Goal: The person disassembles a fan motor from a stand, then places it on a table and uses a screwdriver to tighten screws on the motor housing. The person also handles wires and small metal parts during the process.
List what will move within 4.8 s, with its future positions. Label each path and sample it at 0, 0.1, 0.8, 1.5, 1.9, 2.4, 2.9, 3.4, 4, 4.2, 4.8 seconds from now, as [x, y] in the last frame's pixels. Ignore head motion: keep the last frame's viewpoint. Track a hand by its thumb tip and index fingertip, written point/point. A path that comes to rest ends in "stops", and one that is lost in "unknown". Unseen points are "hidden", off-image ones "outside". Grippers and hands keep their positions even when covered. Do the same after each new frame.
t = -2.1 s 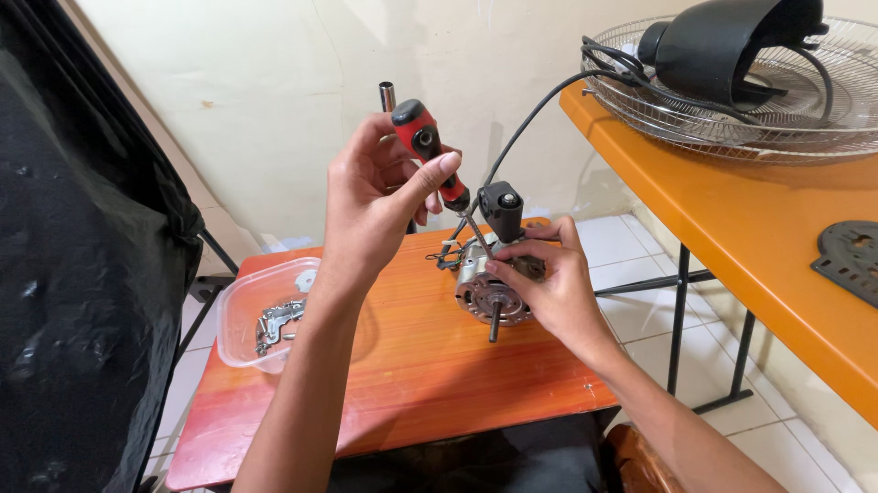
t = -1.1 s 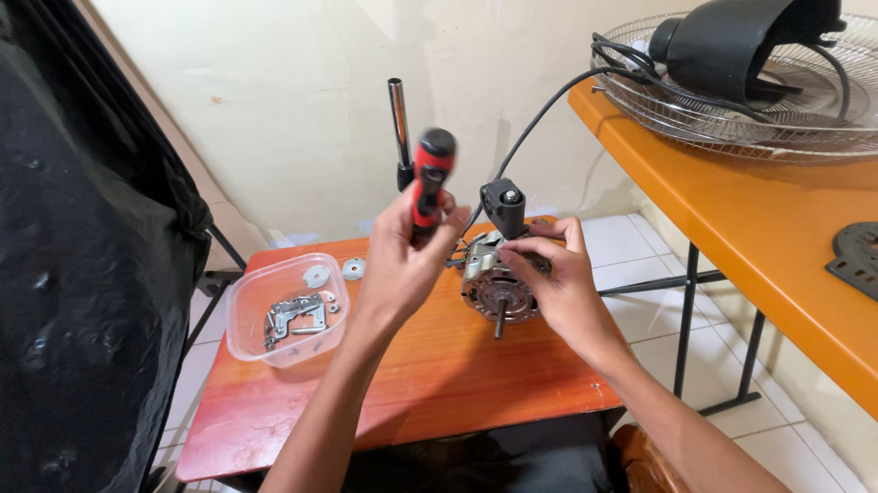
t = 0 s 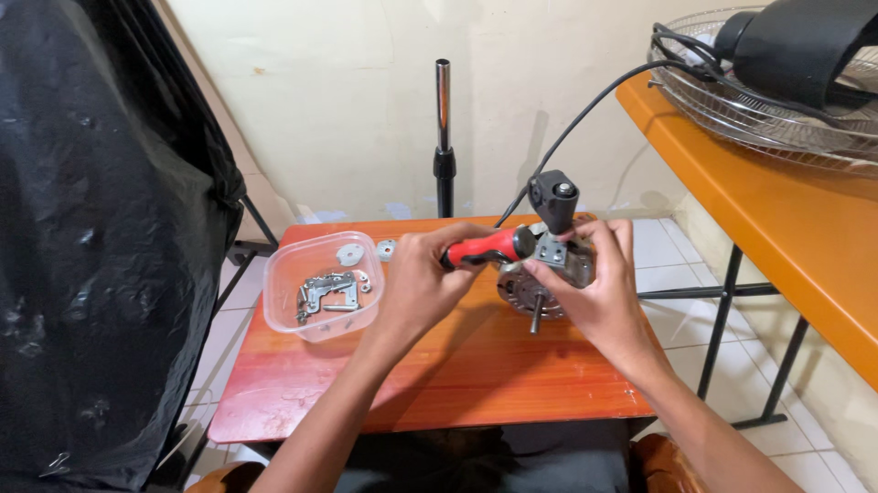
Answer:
red and black screwdriver: [460, 255] [409, 246] [400, 272] [395, 273] [422, 193] [514, 166] [561, 186] [572, 189] [573, 189] [577, 191] [570, 179]
metal fan motor with black bracket: [543, 270] [536, 272] [524, 276] [529, 277] [529, 277] [540, 276] [560, 269] stops
clear plastic container of metal parts: [322, 286] [322, 286] [362, 286] [388, 295] stops
left hand: [480, 258]/[489, 232] [434, 248]/[430, 238] [407, 282]/[401, 283] [383, 291]/[384, 285] [433, 205]/[439, 217] [519, 172]/[544, 166] [569, 204]/[581, 192] [578, 209]/[589, 197] [580, 208]/[593, 203] [581, 210]/[593, 203] [580, 189]/[589, 193]
right hand: [534, 266]/[566, 239] [528, 267]/[578, 222] [524, 272]/[570, 213] [524, 277]/[568, 220] [522, 286]/[575, 227] [531, 286]/[572, 236] [533, 284]/[578, 228] [532, 283]/[576, 225] [533, 286]/[576, 225] [532, 287]/[575, 226] [623, 220]/[595, 190]

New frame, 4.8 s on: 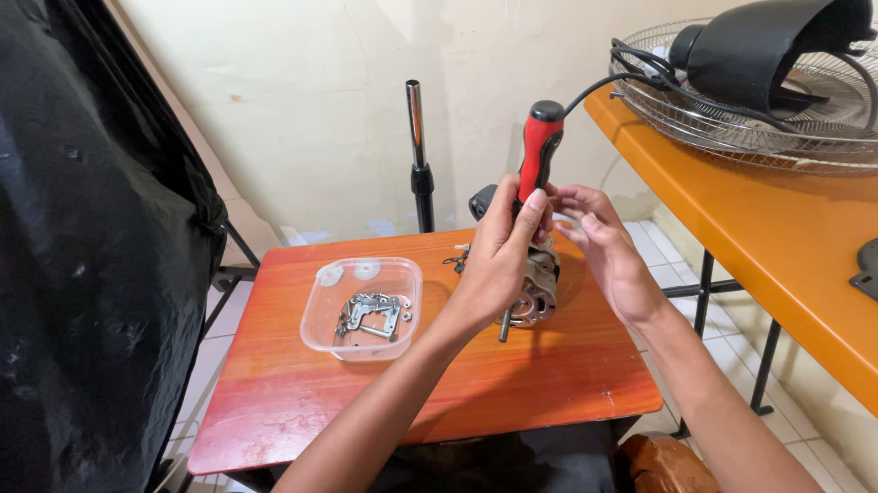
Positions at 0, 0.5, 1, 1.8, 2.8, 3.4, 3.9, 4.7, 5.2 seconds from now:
red and black screwdriver: [532, 185] [528, 192] [521, 194] [535, 180] [526, 182] [513, 189] [527, 184] stops
metal fan motor with black bracket: [525, 278] [525, 278] [525, 278] [512, 276] [513, 276] [511, 280] [511, 279] [515, 276] [504, 278]
left hand: [541, 194]/[552, 197] [553, 217]/[540, 200] [535, 140]/[568, 112] [533, 153]/[565, 86] [550, 81]/[526, 125] [531, 85]/[530, 131] [522, 118]/[549, 100] [535, 148]/[574, 97] [588, 160]/[547, 108]
right hand: [587, 220]/[561, 193] [535, 181]/[521, 165] [522, 197]/[508, 190] [508, 297]/[546, 197] [503, 299]/[534, 195] [497, 299]/[526, 204] [493, 293]/[536, 228] [525, 257]/[536, 254] [511, 262]/[526, 246]

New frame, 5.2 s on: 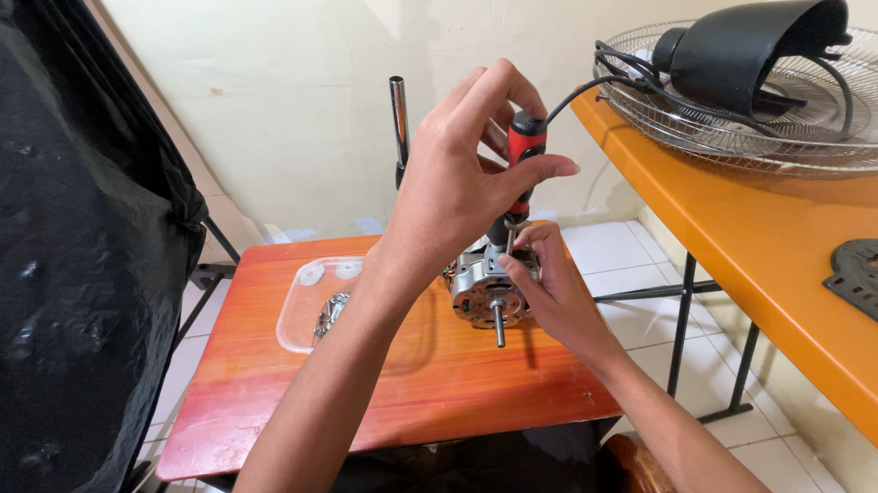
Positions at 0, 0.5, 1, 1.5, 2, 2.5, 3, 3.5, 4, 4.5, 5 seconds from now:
red and black screwdriver: [520, 189] [526, 195] [528, 188] [511, 191] [511, 187] [523, 181] [518, 193] [493, 197] [496, 186] stops
left hand: [578, 164]/[538, 111] [557, 173]/[555, 116] [533, 152]/[559, 104] [556, 162]/[512, 117] [524, 165]/[528, 105] [523, 149]/[540, 94] [558, 179]/[499, 142] [560, 173]/[498, 127] [527, 155]/[520, 86] [549, 170]/[505, 126] [522, 188]/[491, 159]
right hand: [502, 264]/[517, 248] [512, 255]/[516, 248] [506, 259]/[518, 263] [508, 260]/[514, 251] [510, 261]/[516, 259] [517, 257]/[511, 259] [503, 285]/[509, 258] [503, 276]/[515, 262] [508, 269]/[522, 264] [508, 273]/[516, 269] [514, 271]/[513, 261]

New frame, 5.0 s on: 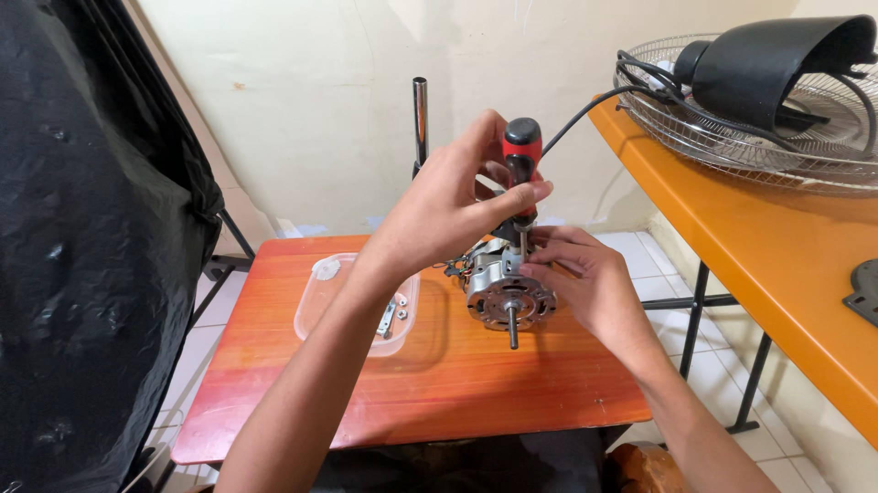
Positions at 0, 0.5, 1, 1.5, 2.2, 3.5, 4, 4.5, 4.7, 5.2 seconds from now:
red and black screwdriver: [523, 189] [478, 190] [449, 198] [451, 214] [397, 211] [258, 268] [328, 270] [336, 295] [333, 301] [332, 303]
clear plastic container of metal parts: [357, 304] [357, 304] [357, 304] [357, 304] [357, 304] [357, 304] [376, 309] stops
left hand: [546, 191]/[514, 161] [518, 166]/[473, 159] [442, 151]/[432, 189] [472, 224]/[453, 214] [424, 210]/[407, 210] [277, 248]/[285, 250] [341, 277]/[336, 266] [346, 319]/[329, 293] [335, 321]/[329, 288] [418, 233]/[408, 199]
right hand: [528, 274]/[527, 264] [527, 273]/[527, 262] [520, 275]/[525, 263] [519, 273]/[524, 263] [528, 264]/[530, 253] [380, 343]/[383, 331] [475, 250]/[471, 252] [515, 246]/[510, 229] [517, 245]/[509, 230] [513, 255]/[518, 223]

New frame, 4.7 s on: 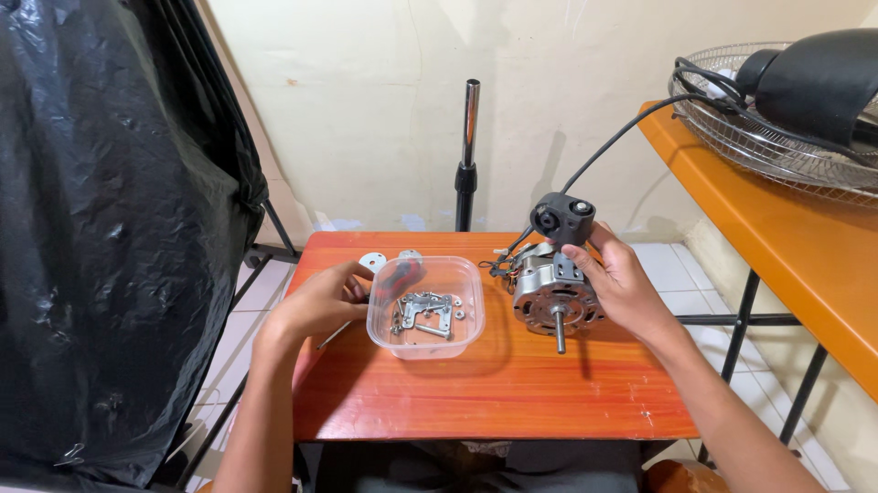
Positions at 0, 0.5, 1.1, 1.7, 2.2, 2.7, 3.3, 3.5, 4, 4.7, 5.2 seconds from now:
red and black screwdriver: [379, 292] [398, 293] stops
left hand: [376, 312]/[370, 279] [471, 230]/[463, 196] [577, 258]/[570, 191] [572, 247]/[546, 205] [566, 248]/[542, 205] [545, 275]/[540, 234] [541, 272]/[527, 250] [539, 276]/[536, 251] [540, 272]/[536, 241] [537, 265]/[532, 230] [534, 245]/[529, 246]
right hand: [565, 248]/[556, 232] [558, 258]/[564, 226] [551, 298]/[591, 218] [531, 295]/[590, 239] [539, 312]/[574, 242] [552, 307]/[587, 243] [554, 307]/[581, 246] [555, 310]/[581, 244] [554, 312]/[583, 246] stops

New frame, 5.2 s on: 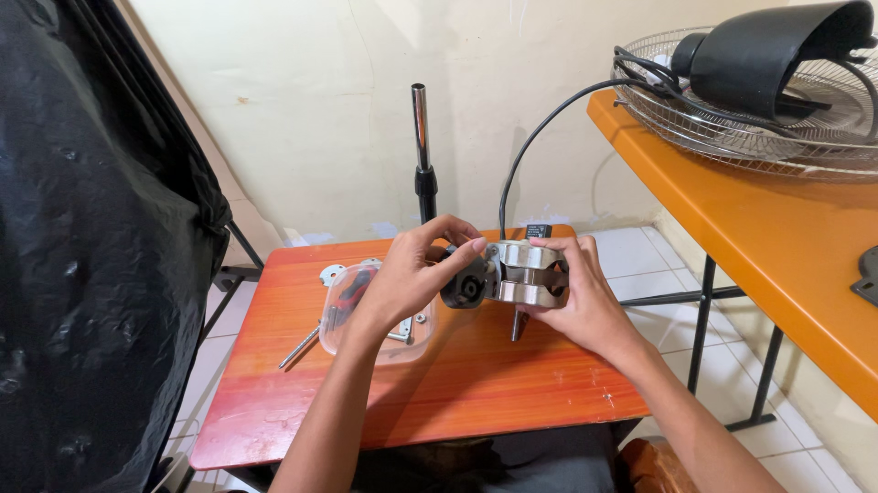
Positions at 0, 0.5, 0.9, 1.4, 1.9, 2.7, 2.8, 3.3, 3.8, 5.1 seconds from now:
metal fan motor with black bracket: [525, 273] [534, 276] [538, 270] [531, 281] [526, 290] [537, 277] [539, 276] [533, 274] [532, 269] [534, 265]
left hand: [478, 243]/[477, 244] [502, 282]/[514, 257] [485, 248]/[483, 223] [472, 280]/[469, 231] [470, 269]/[468, 247] [470, 241]/[459, 228] [482, 264]/[466, 225] [487, 282]/[484, 236] [497, 287]/[489, 238] [471, 267]/[472, 255]
right hand: [517, 310]/[536, 240] [525, 315]/[556, 242] [523, 289]/[557, 232] [532, 285]/[539, 247] [530, 291]/[537, 253] [556, 257]/[550, 226] [563, 255]/[553, 226] [561, 252]/[556, 227] [523, 282]/[550, 221] [532, 274]/[551, 217]

